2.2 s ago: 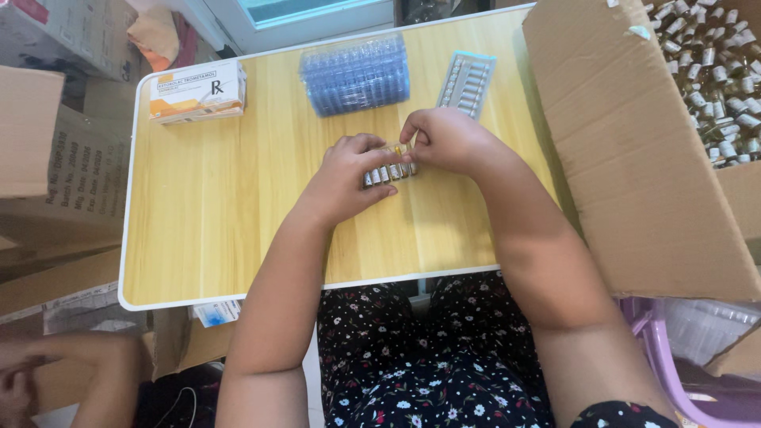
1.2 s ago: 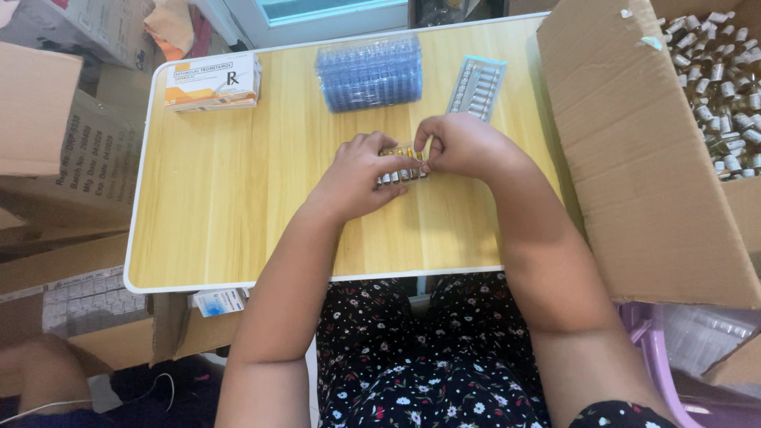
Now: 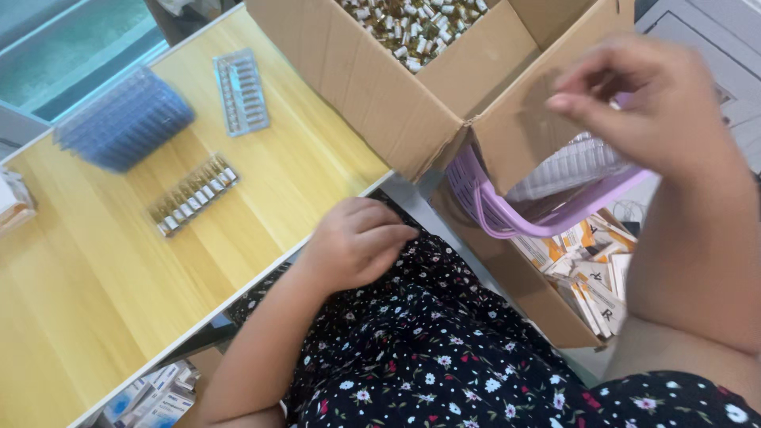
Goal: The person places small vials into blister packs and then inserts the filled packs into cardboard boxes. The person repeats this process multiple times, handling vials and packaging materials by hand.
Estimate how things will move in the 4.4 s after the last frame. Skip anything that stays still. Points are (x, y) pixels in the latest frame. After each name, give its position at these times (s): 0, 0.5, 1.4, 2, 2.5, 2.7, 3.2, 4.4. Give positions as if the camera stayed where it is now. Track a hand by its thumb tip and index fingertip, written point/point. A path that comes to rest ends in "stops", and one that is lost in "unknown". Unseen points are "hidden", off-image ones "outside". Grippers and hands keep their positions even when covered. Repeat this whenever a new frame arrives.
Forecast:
white and orange Rx medicine box: hidden hidden hidden (140, 243) outside outside outside outside
left hand: (396, 242)/(410, 232) (507, 269)/(516, 268) (452, 270)/(464, 263) (147, 302)/(32, 253) outside outside outside outside
right hand: (549, 114)/(555, 96) (607, 256)/(601, 248) (618, 197)/(625, 173) (202, 238)/(183, 202) (13, 277)/outside outside (7, 280)/outside (27, 273)/(21, 255)

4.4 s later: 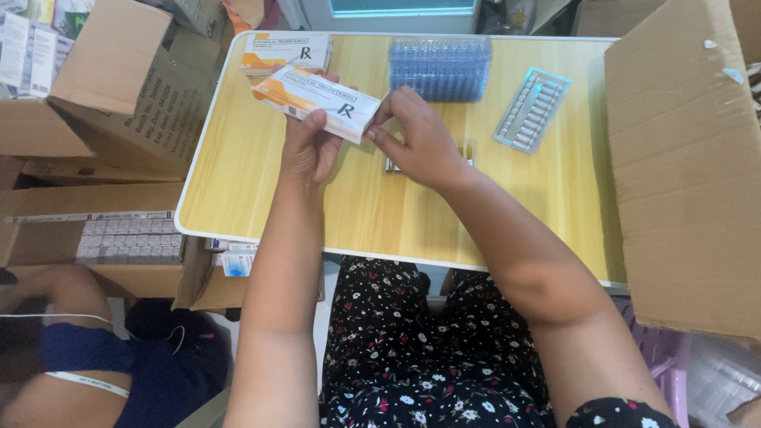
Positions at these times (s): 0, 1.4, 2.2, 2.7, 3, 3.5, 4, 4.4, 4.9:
clear blister tray of amber vials: (426, 159) (426, 159) (426, 159) (426, 159) (426, 159) (426, 159) (426, 159) (424, 159) (406, 137)
white and orange Rx medicine box: (316, 101) (296, 98) (328, 103) (328, 101) (330, 109) (329, 109) (316, 101) (325, 116) (324, 106)
left hand: (321, 115)/(287, 67) (301, 106)/(236, 92) (310, 114)/(289, 67) (314, 115)/(286, 66) (278, 105)/(322, 82) (291, 106)/(320, 79) (284, 97)/(309, 82) (310, 93)/(282, 98) (311, 98)/(265, 94)
right hand: (372, 134)/(381, 120) (346, 175)/(352, 104) (384, 110)/(393, 106) (393, 105)/(394, 107) (380, 120)/(381, 118) (365, 136)/(370, 108) (407, 150)/(409, 112) (431, 186)/(416, 135) (402, 170)/(404, 110)

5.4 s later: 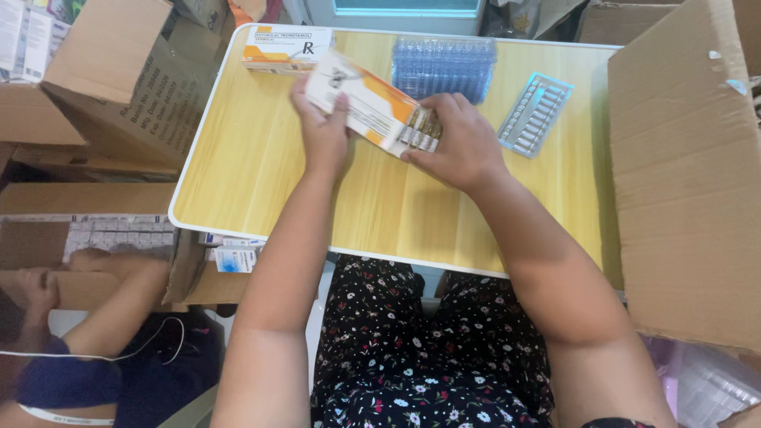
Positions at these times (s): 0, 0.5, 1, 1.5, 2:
clear blister tray of amber vials: (420, 128) (423, 89) hidden hidden hidden
white and orange Rx medicine box: (360, 102) (348, 88) (384, 95) (428, 104) (403, 129)
left hand: (344, 98)/(308, 74) (335, 97)/(308, 90) (363, 105)/(333, 81) (379, 113)/(345, 94) (400, 133)/(357, 98)
right hand: (410, 156)/(427, 104) (437, 109)/(450, 88) (428, 118)/(429, 115) (445, 120)/(456, 83) (434, 120)/(447, 85)

